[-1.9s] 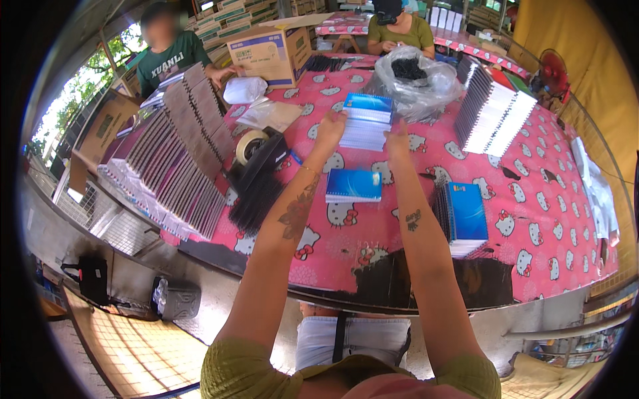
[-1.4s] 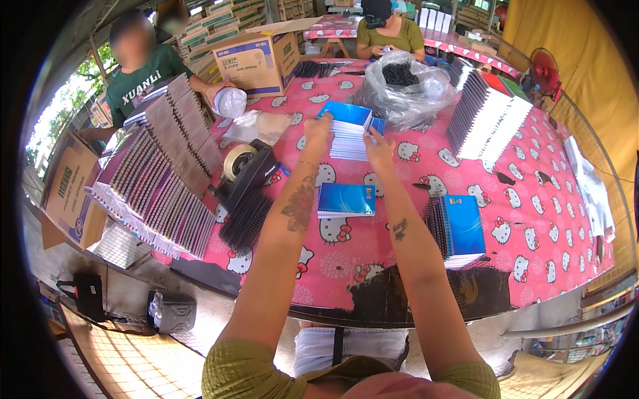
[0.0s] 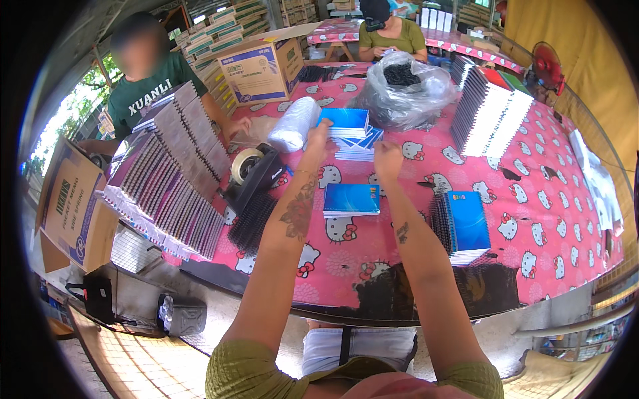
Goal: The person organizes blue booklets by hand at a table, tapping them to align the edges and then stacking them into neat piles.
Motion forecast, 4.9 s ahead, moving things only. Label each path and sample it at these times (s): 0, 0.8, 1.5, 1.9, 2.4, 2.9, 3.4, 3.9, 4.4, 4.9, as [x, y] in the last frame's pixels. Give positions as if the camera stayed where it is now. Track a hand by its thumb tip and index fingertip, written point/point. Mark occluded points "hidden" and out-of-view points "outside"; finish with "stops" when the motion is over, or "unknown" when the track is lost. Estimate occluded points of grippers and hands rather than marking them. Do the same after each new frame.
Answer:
thick stack of blue booklets: [345, 127] [337, 131] [336, 135] [341, 133] [338, 139] [331, 134] [302, 215] [339, 276] [342, 270] [344, 268]
left hand: [332, 121]/[330, 127] [332, 127]/[324, 131] [326, 127]/[322, 130] [331, 125]/[327, 128] [337, 129]/[326, 132] [328, 128]/[332, 126] [320, 203]/[324, 172] [335, 283]/[326, 227] [334, 283]/[309, 226] [337, 281]/[324, 233]
right hand: [376, 142]/[380, 140] [381, 144]/[375, 149] [378, 145]/[371, 151] [382, 147]/[376, 149] [367, 125]/[373, 144] [353, 129]/[372, 123] [371, 246]/[419, 186] [360, 282]/[390, 221] [361, 288]/[381, 224] [359, 281]/[376, 224]

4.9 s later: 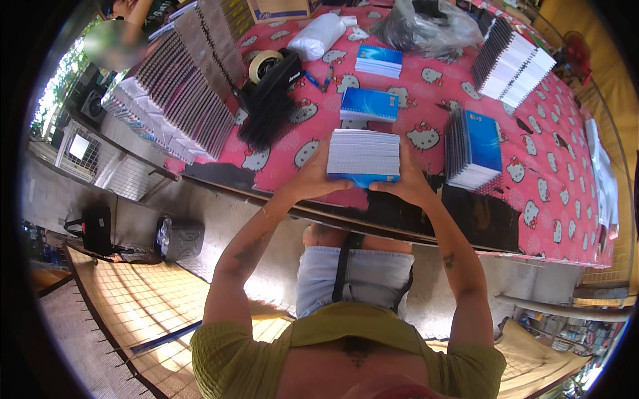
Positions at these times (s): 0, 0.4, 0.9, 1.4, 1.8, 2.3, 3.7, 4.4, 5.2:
thick stack of blue booklets: [363, 157] [364, 149] [370, 145] [370, 145] [370, 145] [370, 145] [370, 145] [370, 145] [381, 113]
short stack of blue booklets: [379, 61] [379, 61] [379, 61] [377, 62] [368, 56] [380, 62] [359, 97] [381, 80] [381, 79]
short stack of blue booklets: [369, 105] [369, 105] [369, 105] [369, 105] [369, 105] [369, 105] [369, 105] [381, 96] hidden
left hand: [349, 183]/[340, 132] [352, 150]/[349, 144] [355, 66]/[339, 66] [360, 60]/[352, 67] [347, 49]/[341, 47] [391, 90]/[401, 81] [361, 83]/[352, 75] [367, 75]/[361, 79] [367, 108]/[354, 89]
right hand: [372, 184]/[394, 131] [383, 141]/[387, 145] [402, 79]/[410, 73] [387, 81]/[391, 72] [382, 78]/[389, 68] [409, 71]/[407, 70] [424, 69]/[409, 74] [396, 79]/[396, 81] [411, 110]/[407, 112]

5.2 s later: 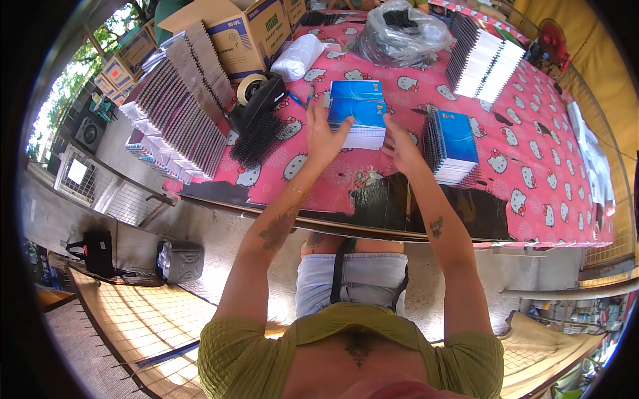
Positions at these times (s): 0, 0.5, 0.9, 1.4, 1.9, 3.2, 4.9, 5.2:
single blue booklet: hidden [378, 184] [371, 190] [369, 188] [366, 187] [374, 199] [360, 198] [372, 199]
black spiral coil: hidden hidden hidden [260, 134] [306, 173] [326, 167] [353, 188] [359, 191]
left hand: [344, 119]/[331, 102] [357, 175]/[363, 156] [276, 144]/[270, 136] [277, 145]/[277, 135] [325, 180]/[324, 173] [360, 212]/[344, 175] [384, 214]/[376, 178] [382, 200]/[386, 191]
right hand: [386, 115]/[384, 119] [382, 180]/[398, 148] [377, 194]/[387, 171] [375, 194]/[372, 183] [371, 192]/[369, 182] [372, 200]/[368, 188] [369, 205]/[368, 190] [396, 203]/[391, 196]

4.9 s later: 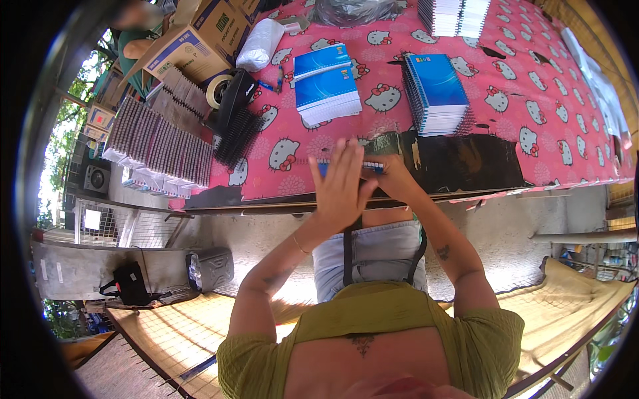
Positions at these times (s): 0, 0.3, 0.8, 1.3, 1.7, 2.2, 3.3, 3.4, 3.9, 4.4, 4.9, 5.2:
single blue booklet: [349, 169] [358, 168] [362, 168] [435, 80] stops
single blue booklet: hidden hidden hidden hidden hidden [348, 122] [370, 153] [371, 154] [380, 155] stops
black spiral coil: [334, 162] [343, 163] [354, 158] hidden hidden hidden hidden hidden hidden hidden hidden hidden
black spiral coil: hidden hidden hidden hidden hidden hidden hidden [242, 139] [309, 145] stops
left hand: [374, 182]/[357, 146] [370, 167]/[371, 157] [367, 170]/[372, 155] [411, 95]/[424, 90] [376, 99]/[382, 84] [328, 138]/[339, 120] [257, 142]/[254, 139] [255, 140]/[251, 137] [325, 152]/[324, 137] [339, 156]/[339, 143] [335, 151]/[336, 143] [336, 150]/[336, 137]
right hand: [361, 174]/[356, 159] [386, 167]/[380, 160] [381, 159]/[390, 151] [453, 112]/[462, 89] [448, 157]/[461, 131] [398, 234]/[404, 214] [379, 159]/[375, 146] [379, 159]/[375, 146] [390, 158]/[384, 146] stops

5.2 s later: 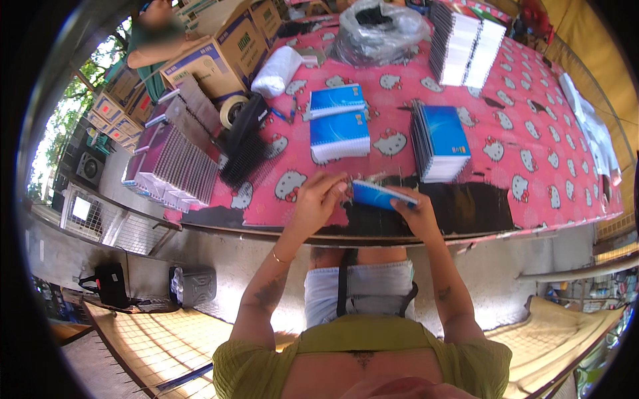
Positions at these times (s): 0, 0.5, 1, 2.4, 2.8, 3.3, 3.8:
single blue booklet: [383, 197] [384, 196] [384, 197] [371, 204] [370, 205] [373, 207] [374, 207]
black spiral coil: [324, 180] [326, 180] [334, 179] [356, 196] [356, 199] [359, 198] [363, 200]
left hand: [346, 187]/[347, 175] [342, 187]/[343, 178] [354, 190]/[357, 179] [379, 229]/[373, 194] [394, 230]/[388, 192] [390, 211]/[389, 203] [389, 213]/[389, 202]
right hand: [392, 202]/[388, 190] [392, 201]/[388, 189] [391, 202]/[387, 190] [379, 214]/[373, 198] [380, 214]/[374, 197] [400, 213]/[397, 201] [405, 210]/[405, 205]

